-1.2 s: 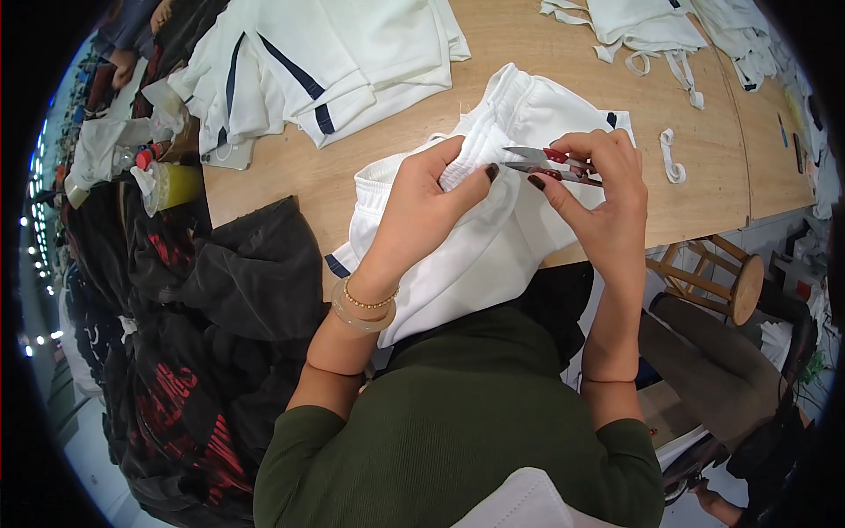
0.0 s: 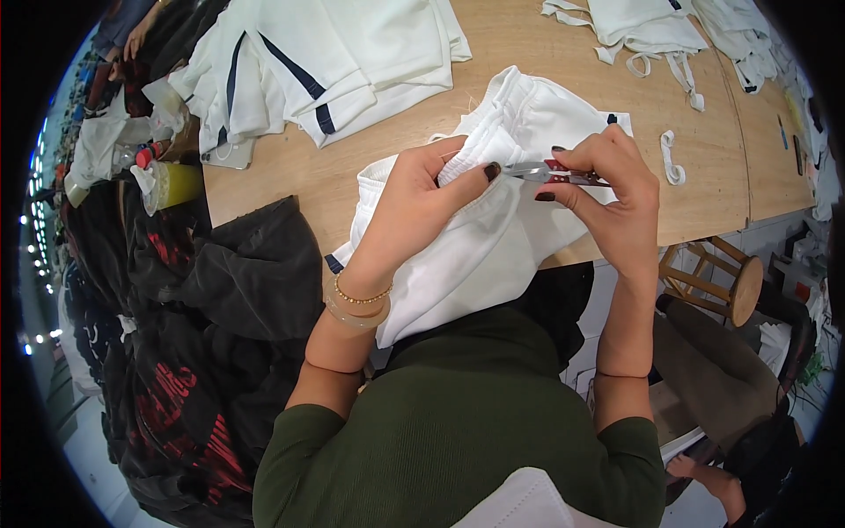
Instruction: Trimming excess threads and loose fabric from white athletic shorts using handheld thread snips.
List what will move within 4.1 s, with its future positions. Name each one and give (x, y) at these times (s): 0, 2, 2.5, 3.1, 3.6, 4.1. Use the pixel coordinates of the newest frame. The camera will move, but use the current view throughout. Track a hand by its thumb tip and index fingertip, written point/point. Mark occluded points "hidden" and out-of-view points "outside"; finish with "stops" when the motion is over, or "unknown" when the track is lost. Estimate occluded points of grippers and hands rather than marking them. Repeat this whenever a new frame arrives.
red-handled metal thread snips: (554, 173) (554, 137) (566, 161) (553, 163) (586, 143) (561, 157)
left hand: (492, 173)/(501, 168) (481, 162)/(507, 146) (474, 160)/(509, 131) (476, 163)/(513, 139) (493, 167)/(495, 107) (480, 176)/(493, 105)
right hand: (546, 190)/(564, 164) (535, 152)/(555, 132) (556, 172)/(574, 156) (541, 182)/(561, 154) (564, 161)/(581, 136) (545, 173)/(564, 145)

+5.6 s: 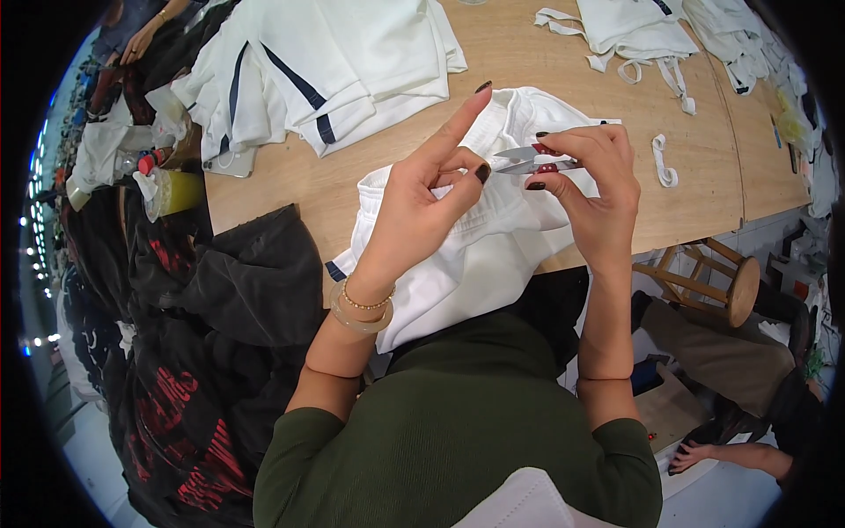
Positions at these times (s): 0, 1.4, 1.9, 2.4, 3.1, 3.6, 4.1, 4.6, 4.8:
red-handled metal thread snips: (541, 160) (567, 108) (560, 137) (544, 164) (543, 155) (548, 162) (553, 155) (543, 157) (562, 144)
left hand: (472, 185)/(478, 98) (484, 188)/(480, 106) (481, 178)/(477, 109) (476, 180)/(481, 109) (462, 165)/(481, 152) (461, 160)/(491, 151) (471, 164)/(473, 132) (471, 173)/(481, 133) (473, 172)/(481, 129)
right hand: (531, 178)/(548, 143) (536, 109)/(530, 104) (558, 145)/(567, 127) (542, 179)/(554, 146) (529, 170)/(546, 146) (537, 173)/(554, 154) (543, 167)/(560, 145) (534, 169)/(551, 147) (545, 162)/(560, 137)

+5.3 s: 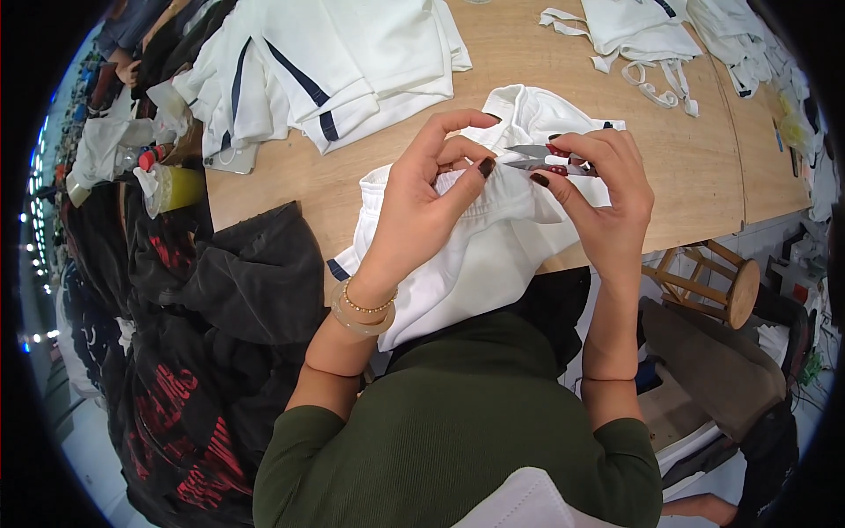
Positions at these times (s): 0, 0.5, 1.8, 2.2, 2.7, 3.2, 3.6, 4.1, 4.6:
white athletic shorts with navy trim: (482, 238) (482, 237) (481, 237) (484, 229) (470, 232) (472, 193) (479, 208) (487, 206) (487, 201)
red-handled metal thread snips: (552, 161) (548, 160) (541, 163) (619, 119) (617, 120) (662, 121) (589, 194) (576, 135) (575, 134)
left hand: (478, 176)/(487, 125) (479, 176)/(489, 126) (480, 167)/(492, 130) (482, 163)/(493, 125) (397, 185)/(417, 143) (334, 147)/(345, 131) (406, 201)/(428, 168) (494, 184)/(486, 162) (475, 166)/(474, 147)
right hand: (543, 174)/(561, 146) (539, 175)/(555, 147) (536, 177)/(548, 149) (588, 129)/(576, 112) (599, 149)/(597, 153) (656, 130)/(644, 109) (581, 195)/(561, 165) (545, 127)/(530, 129) (542, 129)/(526, 131)

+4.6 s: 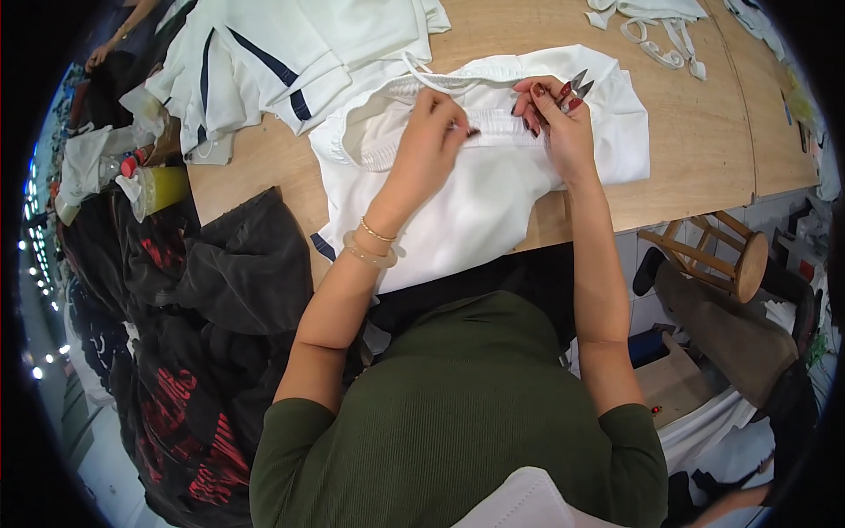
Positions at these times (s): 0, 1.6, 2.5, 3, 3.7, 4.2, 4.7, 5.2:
red-handled metal thread snips: (572, 94) hidden (570, 90) (546, 76) (520, 132) (520, 133) (515, 136) (536, 132)
left hand: (462, 132)/(460, 112) (453, 103)/(446, 102) (431, 80)/(433, 86) (470, 120)/(468, 120) (472, 116)/(469, 120) (474, 118)/(472, 123) (474, 116)/(470, 121) (462, 111)/(460, 108)

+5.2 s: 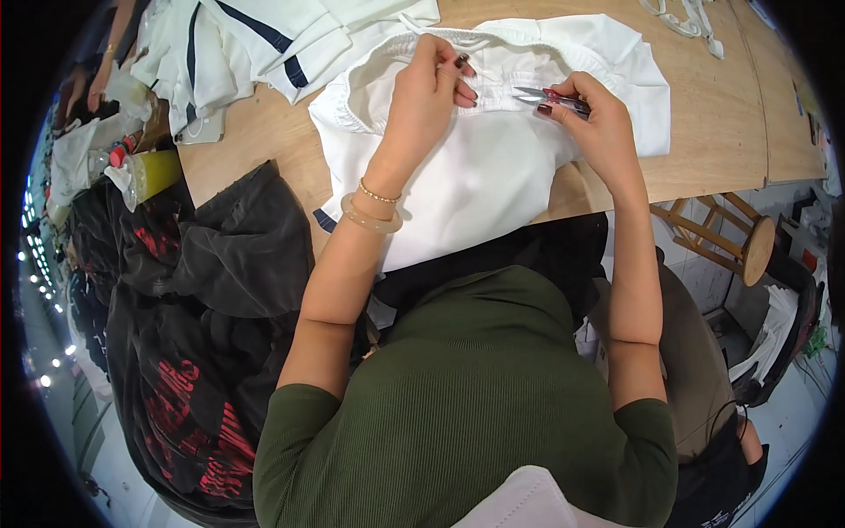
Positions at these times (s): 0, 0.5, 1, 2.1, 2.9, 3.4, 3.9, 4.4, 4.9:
red-handled metal thread snips: (551, 99) (554, 101) (546, 106) (529, 99) (533, 83) (548, 95) (525, 97) stops
left hand: (471, 75)/(469, 72) (488, 91)/(483, 83) (484, 91)/(485, 87) (473, 84)/(473, 83) (467, 95)/(481, 87) (479, 83)/(478, 83) stops
right hand: (552, 108)/(560, 98) (554, 110)/(564, 100) (546, 115)/(560, 108) (530, 110)/(543, 96) (525, 94)/(543, 87) (549, 104)/(563, 97) (528, 103)/(538, 94) (522, 102)/(534, 96) (522, 100)/(531, 91)

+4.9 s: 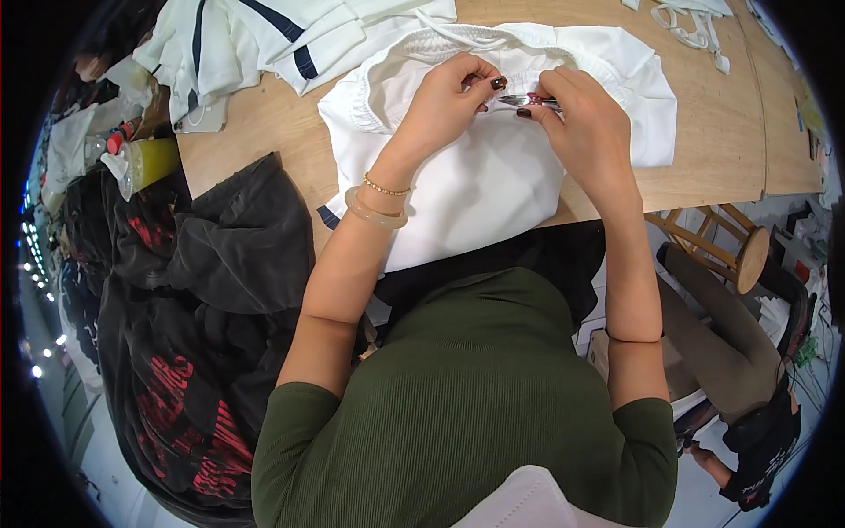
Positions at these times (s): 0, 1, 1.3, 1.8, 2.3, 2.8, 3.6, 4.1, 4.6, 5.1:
white athletic shorts with navy trim: (492, 145) (493, 145) (491, 145) (494, 147) (495, 148) (494, 148) (497, 148) (497, 149) (493, 146) (540, 129)
red-handled metal thread snips: (532, 100) (529, 101) (540, 94) (563, 99) (546, 104) (535, 93) (544, 85) (550, 84) (571, 91) (652, 183)
left hand: (493, 83)/(496, 86) (492, 84)/(496, 86) (487, 82)/(486, 81) (483, 97)/(483, 88) (486, 118)/(483, 103) (492, 119)/(483, 94) (492, 90)/(490, 87) (490, 86)/(485, 80) (495, 108)/(501, 91) (458, 89)/(467, 88)
right hand: (535, 105)/(545, 97) (531, 104)/(542, 97) (546, 99)/(558, 92) (558, 108)/(571, 100) (543, 114)/(559, 100) (526, 106)/(541, 91) (533, 92)/(549, 84) (548, 95)/(563, 84) (572, 105)/(583, 96) (641, 185)/(647, 175)

